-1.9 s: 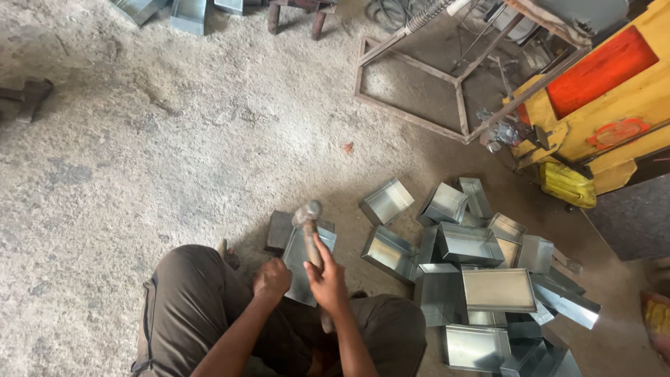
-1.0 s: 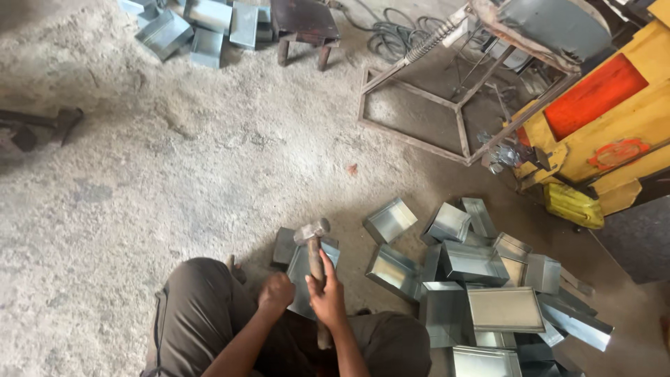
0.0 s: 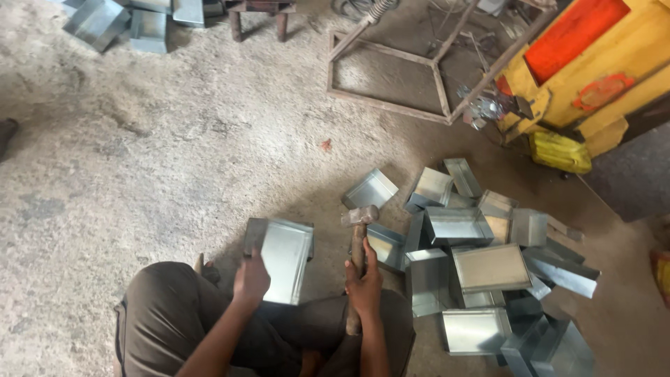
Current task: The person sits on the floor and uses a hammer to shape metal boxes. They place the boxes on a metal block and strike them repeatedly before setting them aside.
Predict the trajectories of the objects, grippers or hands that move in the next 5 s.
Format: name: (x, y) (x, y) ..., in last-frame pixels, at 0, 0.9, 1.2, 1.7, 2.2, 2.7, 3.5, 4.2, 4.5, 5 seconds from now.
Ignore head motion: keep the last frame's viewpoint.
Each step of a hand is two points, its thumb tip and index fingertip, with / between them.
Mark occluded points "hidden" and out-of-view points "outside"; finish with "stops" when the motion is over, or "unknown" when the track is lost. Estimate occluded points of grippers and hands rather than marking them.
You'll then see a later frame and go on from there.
wooden-handled hammer: (357, 257) (314, 259) (310, 252) (291, 260) (341, 260) (358, 265) (314, 272) (313, 275) (323, 281) (323, 301)
open sheet-metal box: (281, 262) (291, 264) (307, 268) (301, 266) (298, 268) (258, 182) (204, 63) stops
open sheet-metal box: (371, 190) (371, 190) (371, 190) (371, 190) (371, 190) (371, 190) (371, 190) (325, 178) (297, 195) (309, 212)
left hand: (262, 270)/(252, 245) (266, 278)/(257, 264) (278, 284)/(268, 263) (277, 278)/(269, 267) (276, 279)/(263, 268) (224, 168)/(233, 176) (326, 221)/(324, 204) (331, 207)/(328, 204) (313, 202)/(307, 205) (334, 246)/(328, 236)
right hand: (347, 262)/(364, 239) (306, 267)/(313, 240) (301, 266)/(312, 238) (284, 271)/(290, 247) (331, 267)/(346, 241) (346, 264)/(359, 247) (307, 286)/(314, 266) (305, 280)/(318, 259) (314, 277)/(326, 256) (312, 283)/(321, 257)

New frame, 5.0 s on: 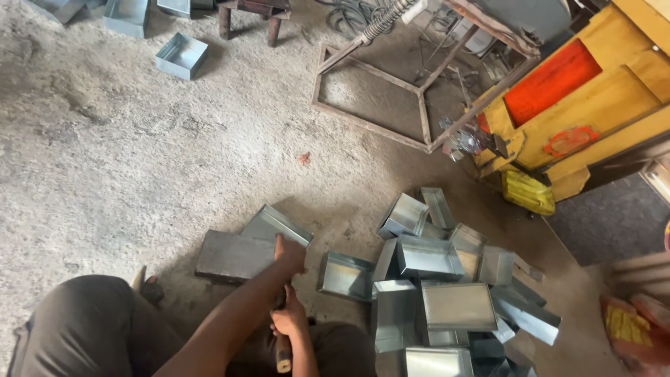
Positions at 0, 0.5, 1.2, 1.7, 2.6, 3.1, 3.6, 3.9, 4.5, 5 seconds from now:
wooden-handled hammer: (282, 330) (281, 309) (331, 294) (316, 285) (311, 301) (307, 287) (321, 304) (336, 283) (311, 298) (311, 295)
open sheet-metal box: (276, 229) (301, 195) (254, 253) (251, 238) (243, 243) (239, 262) (248, 239) (250, 236) (248, 240) (237, 260)
left hand: (300, 268)/(294, 256) (303, 179)/(294, 182) (261, 233)/(249, 201) (267, 230)/(254, 201) (258, 242)/(251, 208) (247, 265)/(244, 229) (262, 253)/(256, 220) (263, 251)/(259, 209) (255, 257)/(259, 214) (246, 282)/(253, 233)
right hand: (271, 309)/(285, 280) (271, 300)/(282, 281) (322, 288)/(333, 277) (312, 280)/(334, 257) (304, 283)/(325, 265) (304, 274)/(320, 256) (318, 289)/(335, 273) (325, 286)/(352, 260) (302, 285)/(321, 264) (313, 278)/(327, 262)

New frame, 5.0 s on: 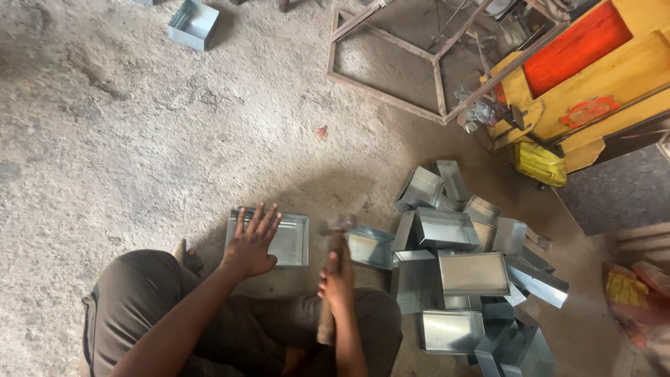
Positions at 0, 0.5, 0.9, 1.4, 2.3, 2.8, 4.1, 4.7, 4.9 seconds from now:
wooden-handled hammer: (333, 270) (318, 259) (347, 286) (344, 262) (324, 262) (268, 264) (286, 267) (332, 272) (340, 265)
open sheet-metal box: (268, 238) (268, 240) (273, 240) (273, 235) (287, 234) (290, 236) (292, 228) (280, 230) (269, 235)
left hand: (272, 258)/(278, 213) (271, 260)/(279, 217) (273, 213)/(272, 215) (272, 236)/(278, 217) (246, 246)/(238, 223) (241, 242)/(237, 223) (247, 244)/(243, 231) (243, 227)/(243, 207) (255, 219)/(259, 209)
right hand: (335, 254)/(347, 240) (316, 251)/(336, 231) (345, 273)/(358, 259) (328, 267)/(351, 243) (307, 268)/(326, 244) (261, 272)/(283, 241) (271, 270)/(295, 240) (321, 271)/(345, 241) (331, 270)/(357, 234)

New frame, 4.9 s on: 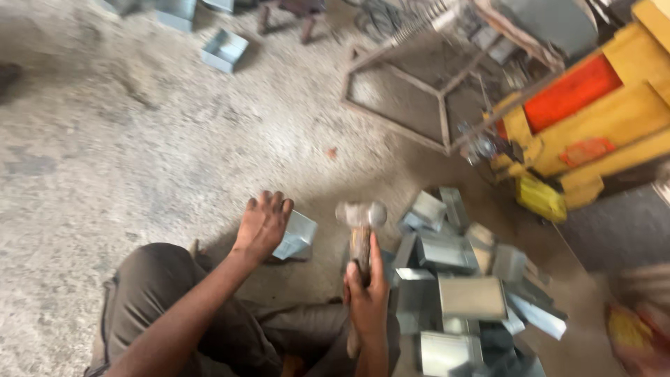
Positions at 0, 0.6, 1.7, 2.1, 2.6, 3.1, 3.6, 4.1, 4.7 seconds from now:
wooden-handled hammer: (359, 260) (364, 244) (353, 267) (378, 256) (333, 251) (345, 253) (329, 258) (367, 259) (327, 234)
open sheet-metal box: (290, 232) (291, 229) (301, 233) (272, 231) (272, 230) (272, 227) (273, 228) (295, 231) (315, 233)
left hand: (278, 217)/(282, 207) (277, 214)/(284, 201) (276, 236)/(276, 209) (278, 225)/(279, 212) (278, 226)/(278, 217) (281, 235)/(279, 217) (283, 231)/(278, 217) (289, 244)/(285, 220) (289, 247)/(285, 229)
right hand: (351, 264)/(375, 233) (357, 251)/(377, 221) (346, 270)/(363, 244) (368, 270)/(398, 241) (324, 245)/(337, 222) (330, 253)/(349, 227) (321, 260)/(337, 234) (364, 268)/(385, 236) (321, 246)/(329, 211)

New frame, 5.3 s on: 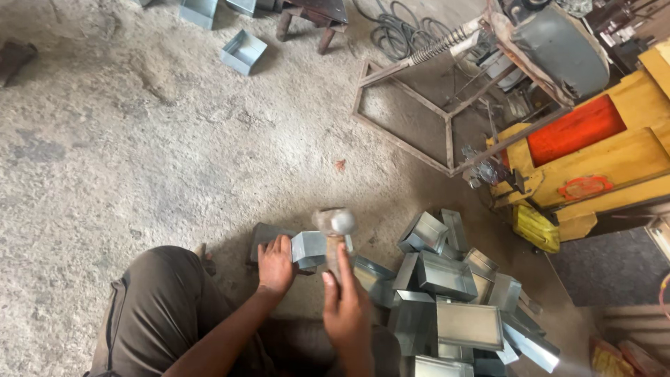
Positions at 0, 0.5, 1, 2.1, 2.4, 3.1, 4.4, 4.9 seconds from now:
wooden-handled hammer: (336, 260) (367, 275) (351, 281) (343, 282) (349, 294) (314, 268) (404, 263) (356, 265)
open sheet-metal box: (318, 248) (286, 248) (287, 247) (289, 245) (291, 252) (314, 255) (298, 243) (298, 245)
left hand: (291, 258)/(287, 242) (297, 246)/(301, 230) (295, 242)/(301, 232) (292, 244)/(299, 227) (257, 248)/(247, 221) (272, 257)/(269, 242) (293, 227)/(295, 217) (288, 233)/(292, 222)
right hand: (324, 274)/(338, 244) (360, 277)/(379, 255) (344, 278)/(362, 255) (335, 281)/(355, 260) (341, 292)/(363, 270) (301, 272)/(318, 241) (380, 273)/(412, 248) (343, 270)/(361, 243)

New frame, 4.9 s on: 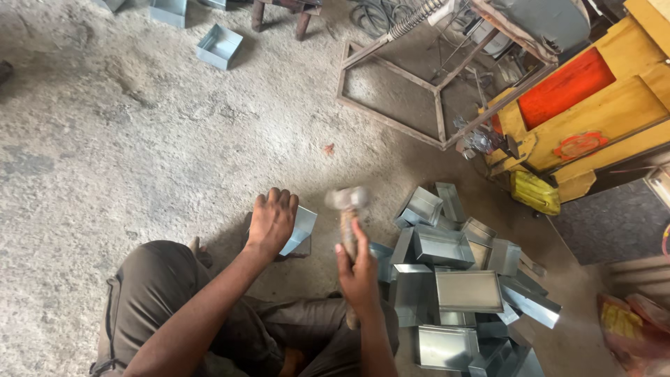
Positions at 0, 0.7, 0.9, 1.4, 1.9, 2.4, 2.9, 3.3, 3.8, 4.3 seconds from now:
wooden-handled hammer: (350, 241) (384, 266) (380, 250) (350, 257) (345, 249) (457, 232) (392, 228) (327, 237) (353, 241) (337, 252)
open sheet-metal box: (293, 228) (270, 234) (270, 233) (270, 234) (273, 235) (317, 231) (315, 231) (312, 231) (274, 230) (270, 228)
left hand: (282, 217)/(285, 206) (276, 230)/(278, 219) (281, 238)/(277, 219) (277, 226)/(277, 218) (275, 231)/(277, 217) (288, 246)/(285, 228) (286, 246)/(283, 230) (288, 247)/(283, 229) (279, 227)/(280, 217) (278, 221)/(280, 210)
right hand: (337, 246)/(352, 219) (373, 276)/(397, 248) (366, 264)/(391, 238) (343, 259)/(361, 234) (336, 253)/(351, 228) (405, 244)/(476, 243) (363, 250)/(410, 216) (320, 257)/(337, 226) (344, 255)/(364, 223) (327, 256)/(342, 231)

